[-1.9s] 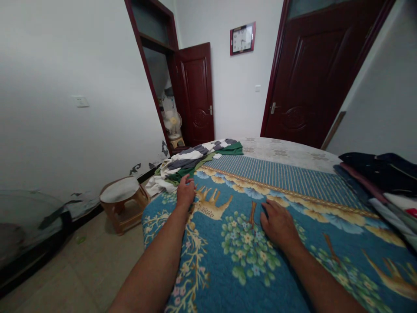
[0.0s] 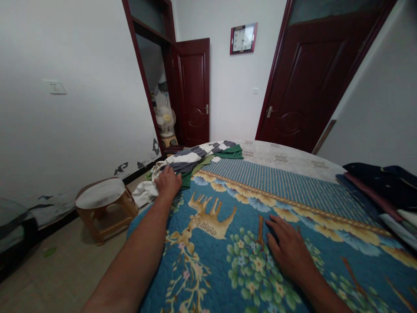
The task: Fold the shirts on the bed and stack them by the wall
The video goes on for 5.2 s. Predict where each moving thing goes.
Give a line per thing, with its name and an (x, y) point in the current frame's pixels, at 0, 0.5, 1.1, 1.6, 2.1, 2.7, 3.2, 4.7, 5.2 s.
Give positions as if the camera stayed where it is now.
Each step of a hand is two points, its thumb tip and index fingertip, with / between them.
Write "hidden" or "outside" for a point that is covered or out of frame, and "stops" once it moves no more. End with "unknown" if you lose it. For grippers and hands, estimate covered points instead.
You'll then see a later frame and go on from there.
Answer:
grey and white striped shirt: (190, 158) (191, 156) (191, 157) (190, 159) (211, 183) (222, 189) (230, 199) (226, 213) (226, 218)
left hand: (179, 174)/(175, 168) (180, 172)/(184, 163) (178, 173)/(174, 167) (185, 169)/(186, 166) (257, 232)/(260, 233) (240, 220)/(243, 218) (221, 219)/(224, 213) (236, 249)/(253, 229) (241, 289)/(272, 291)
right hand: (271, 235)/(265, 223) (270, 232)/(264, 221) (269, 231)/(263, 219) (269, 230)/(264, 219) (265, 228)/(265, 207) (276, 230)/(264, 223) (303, 241)/(289, 233) outside/(260, 307) (254, 223)/(255, 210)

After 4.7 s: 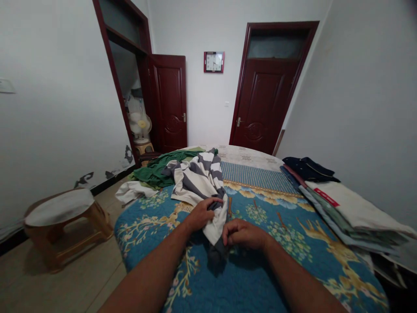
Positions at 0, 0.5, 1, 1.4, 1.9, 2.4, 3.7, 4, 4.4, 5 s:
grey and white striped shirt: (203, 191) (204, 198) (206, 199) (228, 196) (218, 190) (208, 193) (210, 191) (211, 191) (209, 194) (208, 194)
left hand: (212, 217)/(223, 203) (214, 234)/(233, 231) (216, 229)/(227, 222) (213, 221)/(222, 204) (186, 186)/(182, 180) (163, 178)/(162, 179) unknown
right hand: (231, 243)/(226, 242) (224, 200)/(225, 193) (231, 184)/(232, 185) (289, 185)/(293, 187) (276, 195)/(276, 188) (255, 204)/(252, 199) (267, 189)/(266, 189) (269, 190)/(269, 191) (264, 197)/(269, 198) (275, 191)/(278, 196)

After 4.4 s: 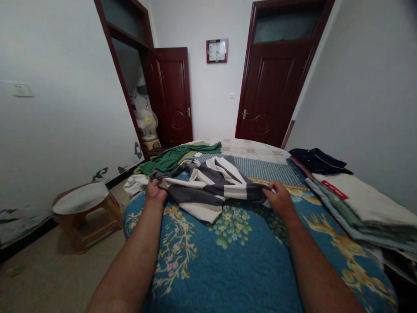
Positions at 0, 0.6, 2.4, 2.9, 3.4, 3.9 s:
grey and white striped shirt: (208, 186) (207, 187) (206, 181) (229, 186) (225, 186) (220, 187)
left hand: (162, 176)/(157, 169) (169, 175)/(167, 172) (159, 175)/(154, 172) (182, 200)/(182, 196) (171, 179)/(169, 171) (169, 183)/(169, 187)
right hand: (264, 189)/(269, 191) (276, 183)/(280, 189) (291, 183)/(289, 183) (334, 184)/(326, 181) (304, 188)/(305, 185) (291, 195)/(294, 190)

